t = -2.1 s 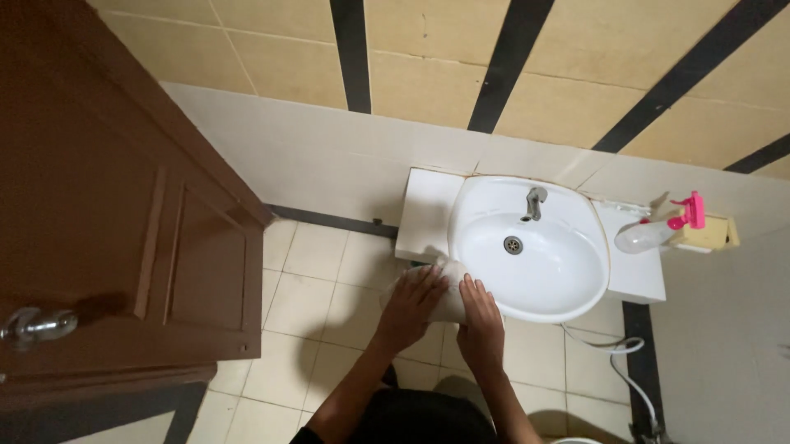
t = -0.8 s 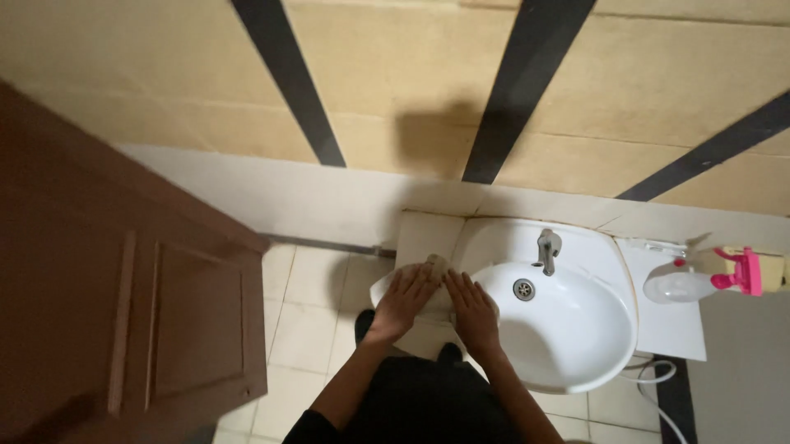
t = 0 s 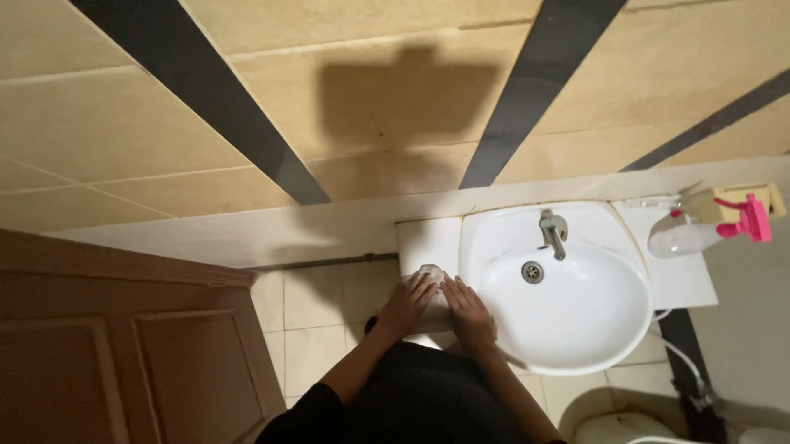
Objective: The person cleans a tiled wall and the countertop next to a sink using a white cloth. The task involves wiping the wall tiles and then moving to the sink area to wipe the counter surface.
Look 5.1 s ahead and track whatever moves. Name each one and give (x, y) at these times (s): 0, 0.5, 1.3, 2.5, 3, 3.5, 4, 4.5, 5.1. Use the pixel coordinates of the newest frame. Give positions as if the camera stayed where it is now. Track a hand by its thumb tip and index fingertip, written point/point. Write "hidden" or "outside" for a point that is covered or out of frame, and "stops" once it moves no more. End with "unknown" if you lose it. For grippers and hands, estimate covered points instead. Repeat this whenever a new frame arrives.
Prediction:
white cloth: (436, 298) (440, 298) (434, 257) (433, 263) (434, 281) (431, 249) (434, 287) (430, 248) (432, 279)
left hand: (422, 305)/(434, 284) (438, 320)/(435, 283) (424, 268)/(429, 238) (420, 279)/(430, 249) (425, 282)/(429, 258) (416, 256)/(428, 232) (423, 296)/(430, 268) (419, 253)/(426, 228) (422, 285)/(429, 259)
right hand: (460, 307)/(445, 281) (449, 318)/(445, 283) (449, 256)/(439, 236) (448, 269)/(438, 248) (447, 279)/(439, 257) (449, 250)/(436, 228) (449, 297)/(439, 267) (447, 244)/(435, 223) (450, 283)/(437, 260)

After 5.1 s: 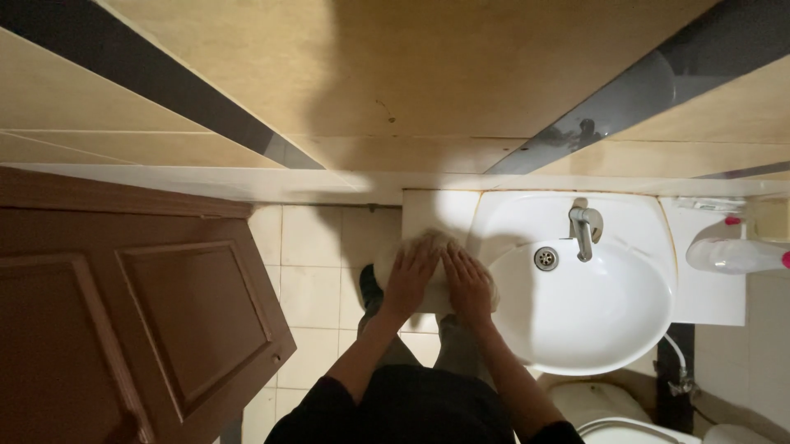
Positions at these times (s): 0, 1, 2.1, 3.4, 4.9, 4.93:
white cloth: (436, 269) (435, 248) (435, 240) (439, 240) (441, 250) (441, 253)
left hand: (424, 272)/(436, 247) (421, 257)/(438, 232) (421, 245)/(435, 218) (422, 244)/(441, 219) (427, 252)/(443, 229) (425, 255)/(442, 233)
right hand: (455, 276)/(445, 250) (454, 258)/(446, 234) (457, 241)/(446, 218) (453, 255)/(450, 221) (449, 265)/(451, 232) (451, 266)/(452, 237)

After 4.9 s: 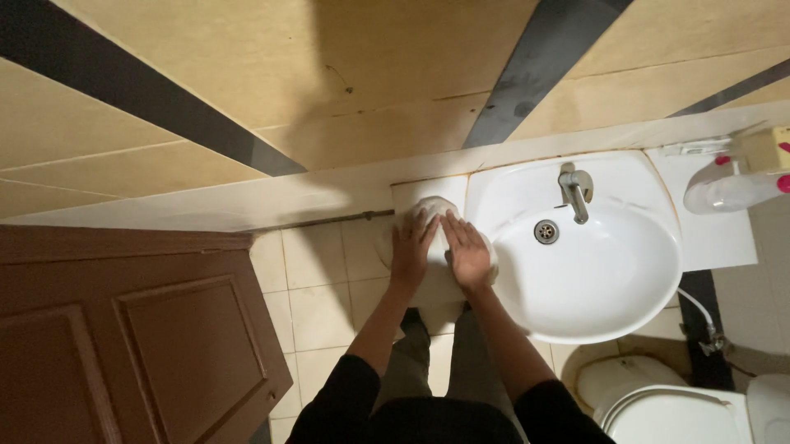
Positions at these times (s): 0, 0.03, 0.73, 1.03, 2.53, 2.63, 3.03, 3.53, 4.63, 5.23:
white cloth: (438, 236) (438, 238) (437, 237) (435, 220) (439, 259) (441, 270) (439, 250) (435, 240) (432, 233) (436, 271)
left hand: (424, 241)/(436, 215) (423, 244)/(436, 219) (424, 239)/(433, 212) (420, 222)/(431, 194) (420, 270)/(435, 240) (422, 280)/(437, 253) (422, 252)/(431, 224) (420, 252)/(430, 221) (418, 240)/(427, 212) (423, 282)/(432, 252)
right hand: (448, 248)/(444, 215) (450, 249)/(445, 219) (453, 234)/(444, 210) (451, 226)/(440, 194) (467, 256)/(455, 238) (461, 270)/(447, 253) (457, 246)/(442, 222) (454, 243)/(439, 219) (453, 233)/(437, 213) (452, 275)/(442, 254)

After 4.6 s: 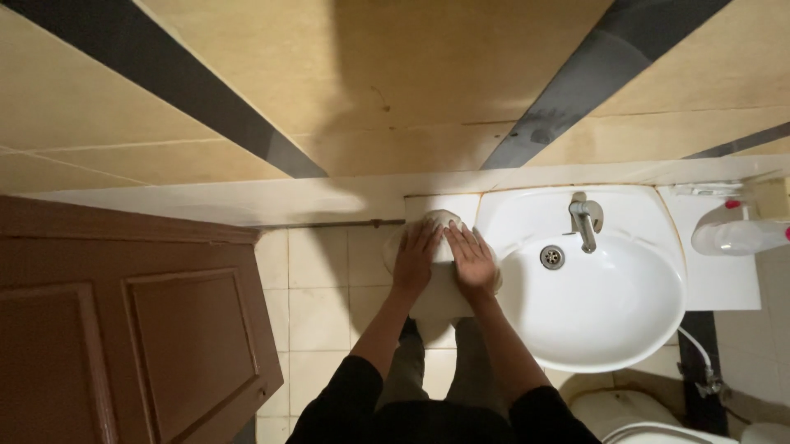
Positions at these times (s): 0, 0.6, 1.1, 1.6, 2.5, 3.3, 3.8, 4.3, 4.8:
white cloth: (442, 248) (443, 285) (440, 255) (443, 272) (443, 246) (444, 252) (443, 257) (442, 279) (441, 245)
left hand: (427, 253)/(439, 227) (429, 295)/(441, 266) (428, 259)/(436, 233) (428, 282)/(441, 255) (427, 257)/(440, 230) (427, 258)/(438, 230) (424, 265)/(439, 240) (426, 279)/(438, 255) (424, 253)/(438, 227)
right hand: (463, 250)/(450, 229) (459, 291)/(451, 269) (459, 255)/(446, 231) (459, 276)/(450, 254) (463, 252)/(452, 230) (462, 248)/(448, 229) (463, 260)/(449, 241) (455, 277)/(447, 254) (461, 246)/(447, 227)

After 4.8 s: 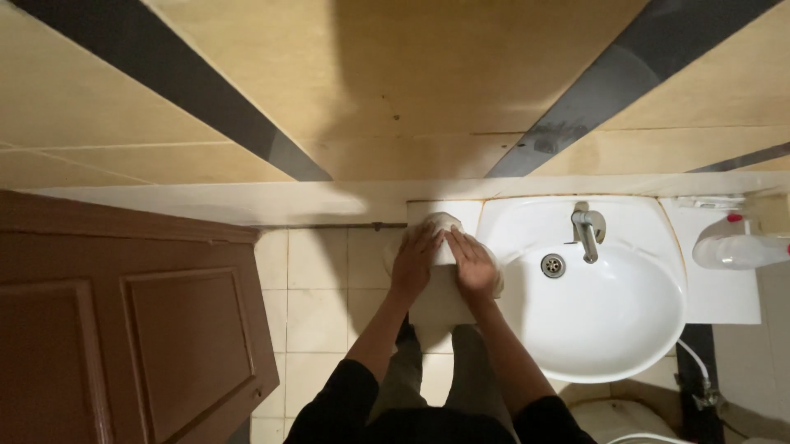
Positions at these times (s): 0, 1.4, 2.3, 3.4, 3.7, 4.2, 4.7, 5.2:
white cloth: (443, 249) (441, 278) (441, 285) (440, 267) (442, 297) (443, 241) (440, 294) (442, 254)
left hand: (425, 256)/(441, 231) (420, 284)/(436, 257) (424, 289)/(438, 264) (425, 276)/(436, 251) (423, 301)/(442, 275) (427, 243)/(444, 220) (426, 292)/(439, 269) (428, 254)/(440, 233)
right hand: (463, 250)/(450, 231) (454, 286)/(447, 259) (459, 289)/(449, 266) (460, 272)/(445, 251) (460, 308)/(451, 281) (459, 244)/(453, 222) (454, 304)/(449, 273) (460, 260)/(449, 233)

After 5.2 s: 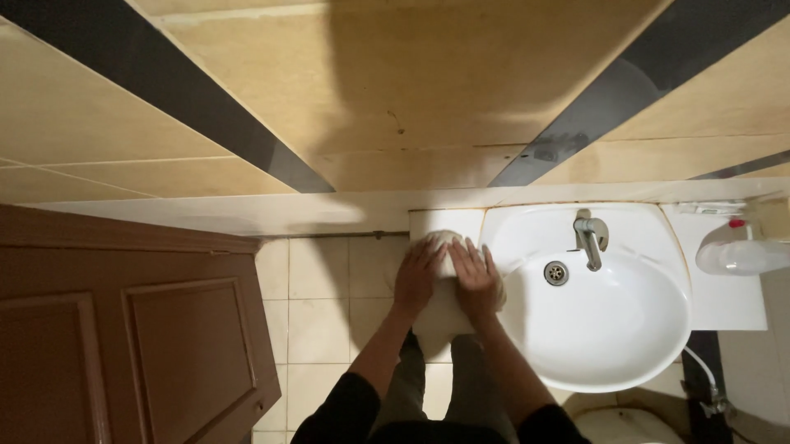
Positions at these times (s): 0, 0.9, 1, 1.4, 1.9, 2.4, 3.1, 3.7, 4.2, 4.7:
white cloth: (446, 265) (446, 304) (444, 299) (447, 254) (447, 301) (443, 278) (439, 278) (441, 272) (441, 259) (443, 304)
left hand: (432, 265)/(444, 244) (424, 309)/(443, 284) (425, 303)/(442, 278) (425, 257)/(441, 233) (424, 305)/(442, 286) (426, 285)/(438, 263) (419, 288)/(436, 264) (423, 277)/(437, 253) (424, 264)/(438, 241) (431, 298)/(441, 280)
right hand: (464, 270)/(452, 244) (462, 308)/(453, 285) (462, 300)/(452, 276) (459, 258)/(449, 232) (464, 307)/(451, 283) (461, 279)/(446, 258) (460, 287)/(443, 264) (460, 273)/(446, 252) (456, 267)/(449, 240) (461, 300)/(452, 280)

